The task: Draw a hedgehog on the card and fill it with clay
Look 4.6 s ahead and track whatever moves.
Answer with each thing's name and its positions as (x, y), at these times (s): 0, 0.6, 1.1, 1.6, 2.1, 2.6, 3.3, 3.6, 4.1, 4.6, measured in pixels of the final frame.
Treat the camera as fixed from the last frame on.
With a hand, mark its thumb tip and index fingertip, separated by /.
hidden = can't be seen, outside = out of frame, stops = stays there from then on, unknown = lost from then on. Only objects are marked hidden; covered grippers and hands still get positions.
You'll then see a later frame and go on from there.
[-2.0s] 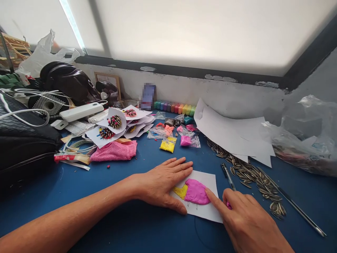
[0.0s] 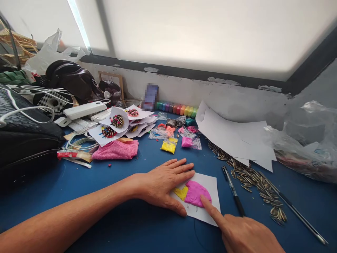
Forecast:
small lump of pink clay: hidden hidden (210, 199) (212, 202) (212, 203) (213, 199) (218, 190) (217, 189) (228, 194) (231, 201)
right hand: (230, 228)/(201, 197) (213, 213)/(202, 192) (196, 208)/(191, 189) (197, 210)/(192, 190) (195, 214)/(190, 191) (198, 209)/(195, 190) (203, 196)/(198, 184) (201, 196)/(196, 183) (210, 202)/(203, 184) (214, 205)/(206, 190)

